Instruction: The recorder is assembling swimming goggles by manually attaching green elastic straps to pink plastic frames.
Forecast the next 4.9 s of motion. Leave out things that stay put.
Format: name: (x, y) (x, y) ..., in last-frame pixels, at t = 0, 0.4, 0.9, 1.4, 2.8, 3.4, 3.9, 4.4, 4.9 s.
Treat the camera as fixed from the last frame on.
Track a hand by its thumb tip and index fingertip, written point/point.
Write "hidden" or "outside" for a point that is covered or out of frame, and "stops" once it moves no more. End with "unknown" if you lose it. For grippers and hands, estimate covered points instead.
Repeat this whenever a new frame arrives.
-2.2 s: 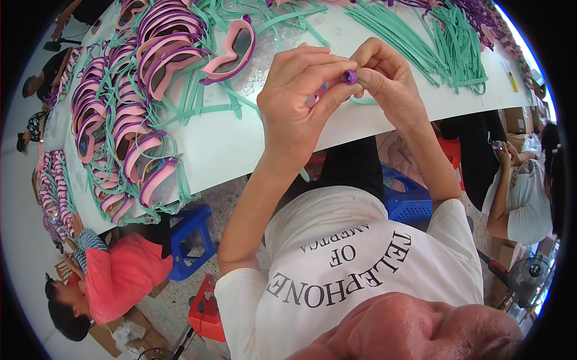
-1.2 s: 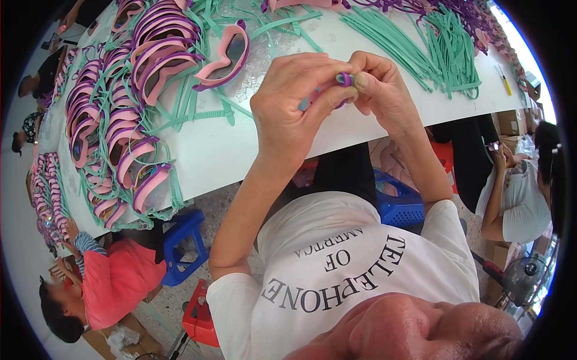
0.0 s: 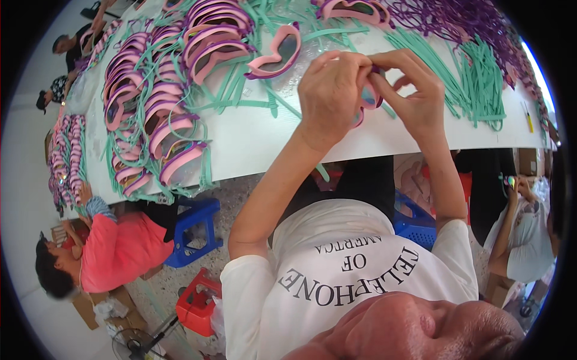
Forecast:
pink and purple swimming goggles: (365, 97) (381, 86) (367, 116) (312, 89) (305, 180) (208, 101) (230, 38) (227, 82) (227, 82)
pink and purple swimming goggles: (279, 53) (279, 53) (279, 53) (279, 53) (279, 53) (279, 53) (279, 53) (284, 56) (261, 50)
green elastic strap: (388, 108) (398, 97) (398, 61) (397, 75) (321, 174) (252, 128) (230, 101) hidden hidden
left hand: (367, 68)/(364, 65) (357, 23)/(359, 25) (372, 48)/(394, 80) (328, 97)/(309, 70) (317, 188)/(311, 162) (231, 90)/(228, 85) (245, 49)/(248, 43) (300, 28)/(292, 27) (249, 5)/(249, 4)
right hand: (375, 74)/(375, 59) (404, 54)/(401, 39) (397, 60)/(398, 57) (484, 82)/(481, 74) (336, 183)/(331, 198) (310, 171)/(292, 156) (393, 238)/(368, 240) (299, 17)/(298, 14) (346, 11)/(333, 6)

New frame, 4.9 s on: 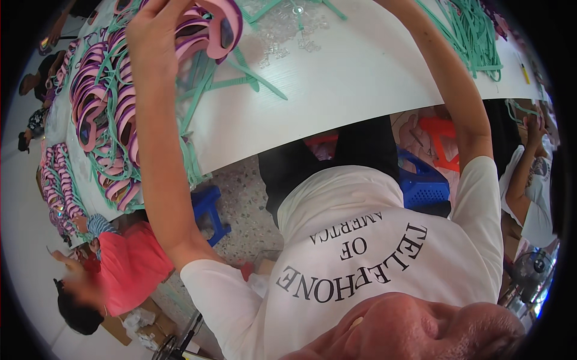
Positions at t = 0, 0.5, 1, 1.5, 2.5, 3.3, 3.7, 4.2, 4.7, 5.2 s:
pink and purple swimming goggles: (215, 25) (164, 38) (215, 37) (271, 40) (278, 56) (298, 61) (302, 61) (333, 38) (310, 59) (340, 20)
green elastic strap: hidden hidden outside (271, 19) (337, 55) (341, 54) (342, 64) outside (373, 22) (360, 50)
left hand: outside (131, 45)/(125, 31) (183, 34)/(164, 16) (268, 32)/(248, 6) (291, 40)/(278, 17) (300, 38)/(288, 22) (294, 27)/(291, 23) outside outside (353, 47)/outside
right hand: outside (266, 4)/outside outside (279, 15)/(281, 23) (305, 22)/(303, 31) (312, 16)/(313, 24) (309, 33)/(310, 23) outside unknown

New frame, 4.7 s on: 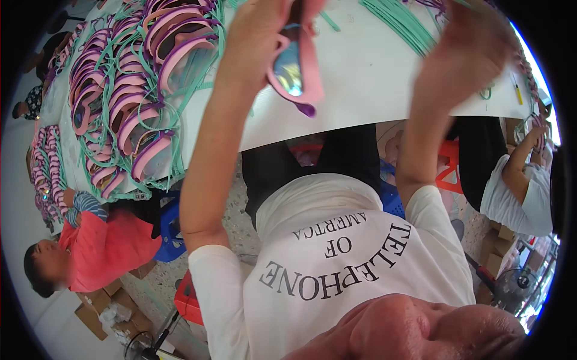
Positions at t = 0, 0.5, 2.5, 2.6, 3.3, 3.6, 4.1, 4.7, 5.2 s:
pink and purple swimming goggles: (294, 65) (303, 34) (309, 37) (301, 33) (329, 46) (339, 58) (340, 67) (334, 74) (328, 64)
green elastic strap: (359, 35) (344, 60) (328, 123) (328, 118) (331, 122) (327, 122) (336, 132) (334, 134) (330, 132)
green elastic strap: hidden hidden hidden hidden (343, 45) (360, 53) (367, 79) (369, 81) (360, 65)
left hand: outside/(307, 7) (338, 57)/(314, 6) (343, 66)/(357, 51) (344, 62)/(355, 49) (325, 50)/(324, 29) (335, 66)/(332, 45) (358, 83)/(359, 65) (360, 80)/(361, 66) (362, 77)/(362, 62)

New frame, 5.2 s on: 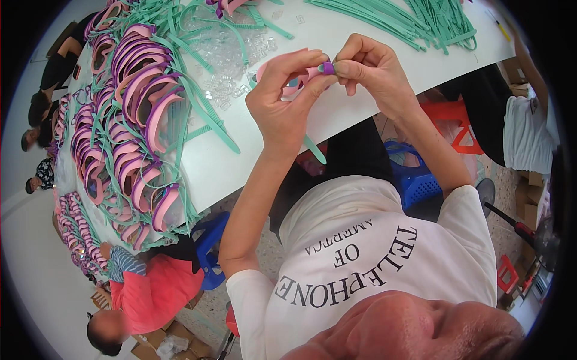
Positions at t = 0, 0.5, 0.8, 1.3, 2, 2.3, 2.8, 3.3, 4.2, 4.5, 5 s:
pink and purple swimming goggles: (290, 79) (313, 75) (312, 63) (309, 107) (230, 130) (247, 158) (241, 183) (248, 169) (183, 134) (165, 121) (187, 148)
green elastic strap: (314, 148) (311, 146) (298, 143) (325, 156) (290, 185) (278, 195) (262, 209) (242, 214) (221, 204) (214, 205) (200, 207)
green elastic strap: (325, 67) (336, 48) (345, 67) (332, 21) (238, 109) (256, 142) (279, 166) (280, 166) (242, 153) (250, 138) (240, 154)
left hand: (330, 80)/(323, 65) (314, 48)/(307, 49) (277, 17)/(265, 23) (294, 41)/(324, 59) (238, 124)/(234, 103) (259, 158)/(251, 135) (234, 174)/(244, 157) (261, 173)/(254, 156) (191, 125)/(181, 124) (202, 113)/(190, 111) (186, 262)/(174, 276)
right hand: (338, 69)/(334, 68) (325, 50)/(320, 37) (333, 11)/(325, 5) (326, 22)/(329, 12) (254, 118)/(257, 120) (271, 148)/(281, 160) (301, 175)/(313, 190) (298, 178)/(296, 180) (362, 1)/outside unknown

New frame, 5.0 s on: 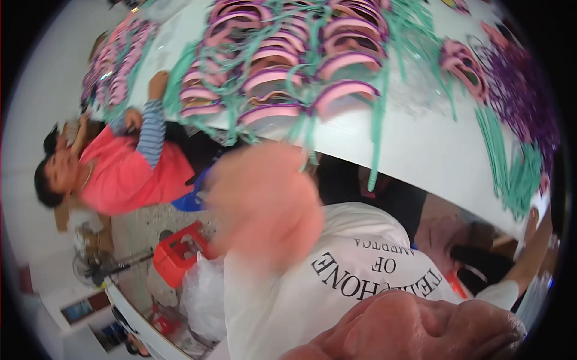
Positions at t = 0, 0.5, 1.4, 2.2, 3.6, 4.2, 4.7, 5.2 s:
pink and purple swimming goggles: (345, 99) (345, 99) (345, 99) (350, 90) (358, 62) (357, 67) (359, 44) (365, 66)
green elastic strap: (376, 144) (376, 144) (376, 144) (376, 144) (381, 131) (379, 133) (385, 119) (390, 134)
row of nested pink goggles: (353, 27) (353, 27) (353, 27) (355, 18) (362, 29) (359, 36) (378, 13) (383, 28)
left hand: (333, 169)/(346, 171) outside (299, 203)/(372, 270) (324, 87)/(347, 94) (342, 45)/(364, 58) (340, 52)/(363, 62) (339, 24)/(357, 36) (339, 83)/(348, 74)

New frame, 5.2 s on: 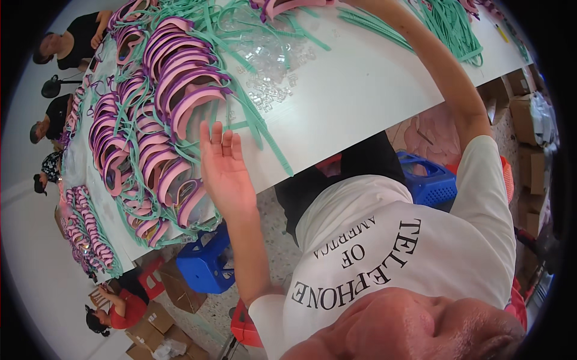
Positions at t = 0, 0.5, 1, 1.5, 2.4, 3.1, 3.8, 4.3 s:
pink and purple swimming goggles: (296, 5) (295, 20) (185, 73) (206, 98) (282, 102) (281, 118) (290, 114) (290, 114)
green elastic strap: hidden hidden (261, 30) (331, 38) (326, 81) (293, 92) (331, 90) (328, 107)
left hand: (203, 145)/(206, 125) (308, 36)/(282, 5) (173, 58)/(153, 52) (181, 85)/(171, 78) (277, 95)/(271, 83) (293, 107)/(282, 94) (305, 106)/(295, 94) (305, 103)/(294, 93)
right hand: outside outside (270, 27)/(278, 22) (346, 37)/(348, 31) (310, 76)/(312, 70) (297, 99)/(292, 92) (308, 97)/(305, 88) (303, 94)/(305, 98)

